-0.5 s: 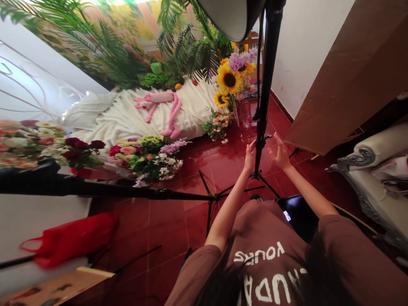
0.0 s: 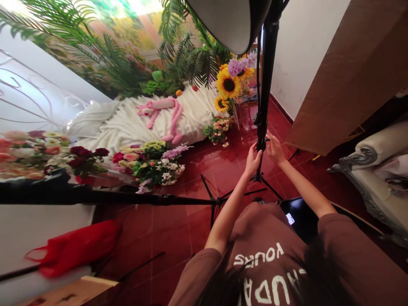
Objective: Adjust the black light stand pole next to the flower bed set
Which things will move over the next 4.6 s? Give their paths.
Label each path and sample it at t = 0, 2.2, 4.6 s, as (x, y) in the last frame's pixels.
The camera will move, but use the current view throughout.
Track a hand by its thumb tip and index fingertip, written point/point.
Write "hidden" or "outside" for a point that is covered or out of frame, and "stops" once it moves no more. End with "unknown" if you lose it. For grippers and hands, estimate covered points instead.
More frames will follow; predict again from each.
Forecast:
black light stand: (263, 123) (257, 133) (257, 133)
black light stand: (121, 198) (77, 184) (130, 186)
left hand: (262, 150)/(258, 142) (128, 205)/(153, 191) (128, 204)/(149, 193)
right hand: (268, 143)/(266, 132) (164, 194)/(174, 198) (156, 208)/(155, 195)

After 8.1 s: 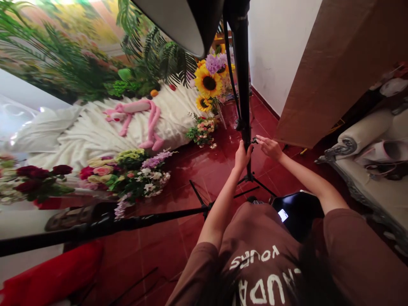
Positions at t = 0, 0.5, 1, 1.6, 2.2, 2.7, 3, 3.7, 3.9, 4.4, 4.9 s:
black light stand: (245, 123) (245, 122) (245, 117) (245, 110) (246, 104) (246, 105) (246, 106) (246, 106) (246, 105) (238, 137) (238, 137)
black light stand: (118, 225) (118, 225) (118, 225) (118, 225) (118, 225) (118, 225) (118, 225) (118, 225) (118, 225) (118, 225) (87, 213)
left hand: (252, 145)/(248, 142) (251, 146)/(248, 140) (250, 146)/(247, 140) (250, 146)/(248, 141) (251, 145)/(248, 142) (250, 145)/(247, 141) (251, 145)/(248, 141) (251, 148)/(246, 140) (233, 174)/(232, 170) (155, 218)/(150, 221) (116, 230)/(129, 219)
right hand: (261, 147)/(256, 145) (239, 140)/(235, 120) (234, 133)/(239, 131) (233, 110)/(243, 109) (247, 127)/(249, 113) (258, 142)/(253, 136) (255, 137)/(253, 135) (254, 137)/(252, 136) (259, 141)/(258, 141) (210, 185)/(213, 184) unknown

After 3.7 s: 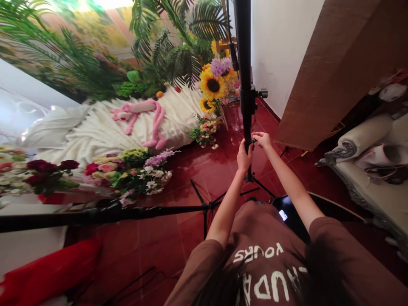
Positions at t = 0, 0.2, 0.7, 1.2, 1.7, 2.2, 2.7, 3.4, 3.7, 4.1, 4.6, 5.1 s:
black light stand: (247, 104) (248, 103) (241, 132) stops
black light stand: (118, 214) (118, 214) (118, 214) (81, 210) (88, 211) (81, 213) (72, 211) outside (12, 207) outside (12, 204) outside
left hand: (251, 145)/(247, 138) (233, 171)/(232, 168) (158, 211)/(152, 214) (122, 218)/(133, 210) (123, 218)/(139, 209) (123, 220)/(141, 208) (108, 230)/(134, 203) (99, 223)/(127, 210) (103, 220)/(129, 209) stops
right hand: (254, 136)/(252, 134) (260, 139)/(259, 139) (211, 181)/(214, 181) unknown

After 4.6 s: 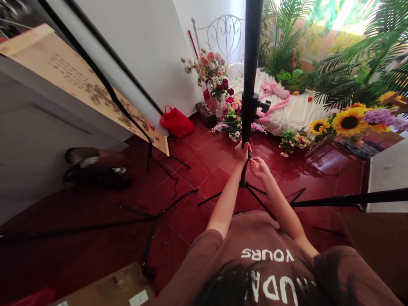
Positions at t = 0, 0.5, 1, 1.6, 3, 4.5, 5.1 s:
black light stand: (376, 197) (376, 197) (376, 197) (376, 197) outside outside outside
black light stand: (249, 108) (249, 108) (249, 108) (249, 107) (253, 129) stops
left hand: (246, 142)/(249, 148) (246, 142)/(249, 148) (246, 141)/(249, 148) (247, 143)/(249, 148) (368, 202)/(363, 201) (365, 200)/(358, 201) (365, 201)/(361, 200)
right hand: (252, 156)/(253, 158) (251, 160)/(254, 155) (250, 159)/(252, 163) (250, 155)/(251, 163) (366, 216)/(355, 212) (355, 207)/(350, 199) (337, 196)/(342, 191)

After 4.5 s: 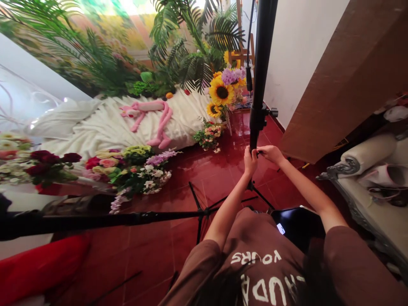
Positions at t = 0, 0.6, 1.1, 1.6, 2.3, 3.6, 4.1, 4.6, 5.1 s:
black light stand: (257, 119) (257, 118) (256, 121) (257, 123) (256, 134) (255, 136) (254, 143) stops
black light stand: (64, 224) (64, 224) (64, 224) (64, 224) (64, 224) (64, 224) (64, 224) outside outside
left hand: (254, 149)/(255, 150) (255, 148)/(256, 148) (255, 151)/(252, 142) (259, 157)/(250, 145) (257, 161)/(253, 154) (254, 165)/(251, 158) unknown
right hand: (260, 153)/(255, 151) (246, 159)/(248, 150) (255, 152)/(267, 136) (245, 129)/(247, 128) (254, 159)/(255, 145) (259, 147)/(260, 147) (233, 179)/(234, 182) unknown

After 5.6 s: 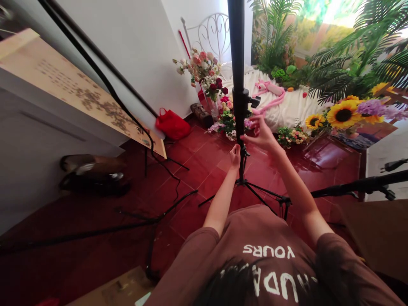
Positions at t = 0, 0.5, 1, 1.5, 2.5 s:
black light stand: (240, 104) (240, 119) (240, 132) (241, 138) (240, 136)
right hand: (243, 139)/(248, 129) (230, 122)/(236, 123) (231, 136)/(236, 137) (243, 158)/(250, 151) (245, 153)/(252, 150)

